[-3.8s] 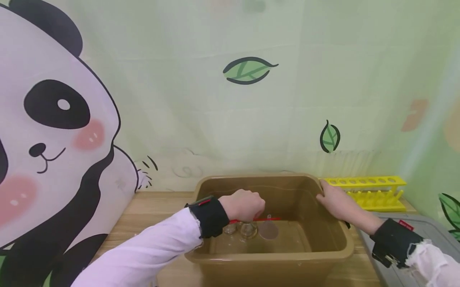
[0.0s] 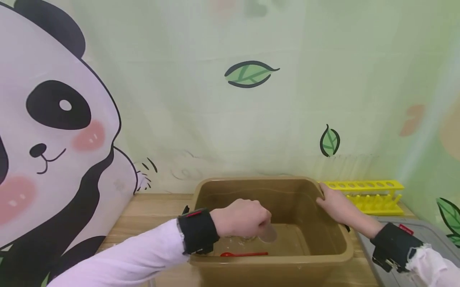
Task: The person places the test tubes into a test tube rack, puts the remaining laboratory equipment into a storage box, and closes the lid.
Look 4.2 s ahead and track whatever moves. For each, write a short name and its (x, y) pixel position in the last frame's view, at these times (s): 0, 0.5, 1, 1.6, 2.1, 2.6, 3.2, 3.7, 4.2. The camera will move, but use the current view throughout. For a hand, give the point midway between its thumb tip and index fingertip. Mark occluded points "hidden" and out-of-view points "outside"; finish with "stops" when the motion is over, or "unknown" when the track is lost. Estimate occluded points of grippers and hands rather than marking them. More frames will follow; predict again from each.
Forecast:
clear plastic syringe: (152, 282) (152, 282) (152, 282) (152, 275) (152, 271) (149, 260) (153, 205) (204, 187) (249, 195)
left hand: (257, 220) (216, 200) (163, 227) (159, 268) (157, 269) (151, 261) (153, 206) (196, 189) (233, 191)

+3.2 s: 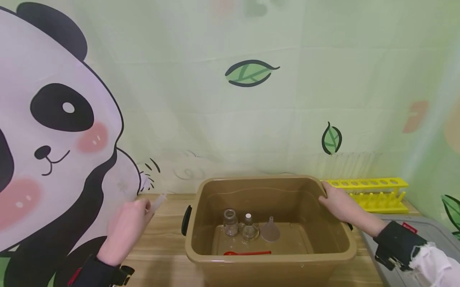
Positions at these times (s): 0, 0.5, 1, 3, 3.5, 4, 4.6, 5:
clear plastic syringe: (156, 205) (205, 187) (251, 193) hidden hidden hidden (256, 245) (256, 245)
left hand: (155, 205) (198, 189) (235, 190) (260, 222) (256, 224) (258, 228) (260, 226) (264, 209)

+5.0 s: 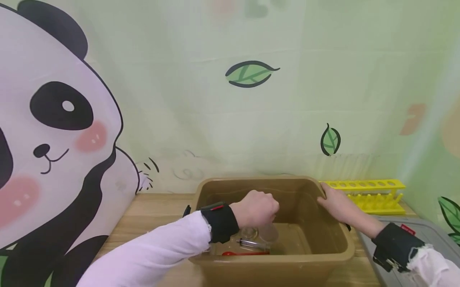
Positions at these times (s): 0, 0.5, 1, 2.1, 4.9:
left hand: (263, 209) (250, 206) (232, 206) (197, 205) unknown

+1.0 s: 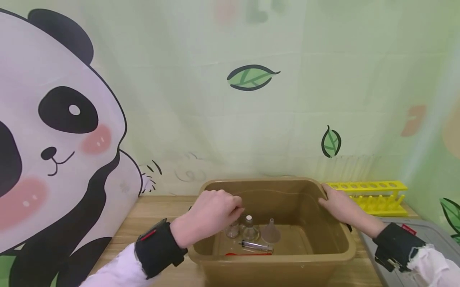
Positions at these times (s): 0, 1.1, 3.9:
left hand: (234, 206) (199, 206) unknown

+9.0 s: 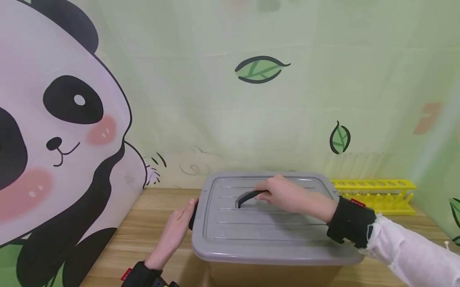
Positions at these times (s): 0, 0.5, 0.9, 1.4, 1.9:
right hand: (252, 196) (264, 184) (272, 185) (291, 179) (330, 190)

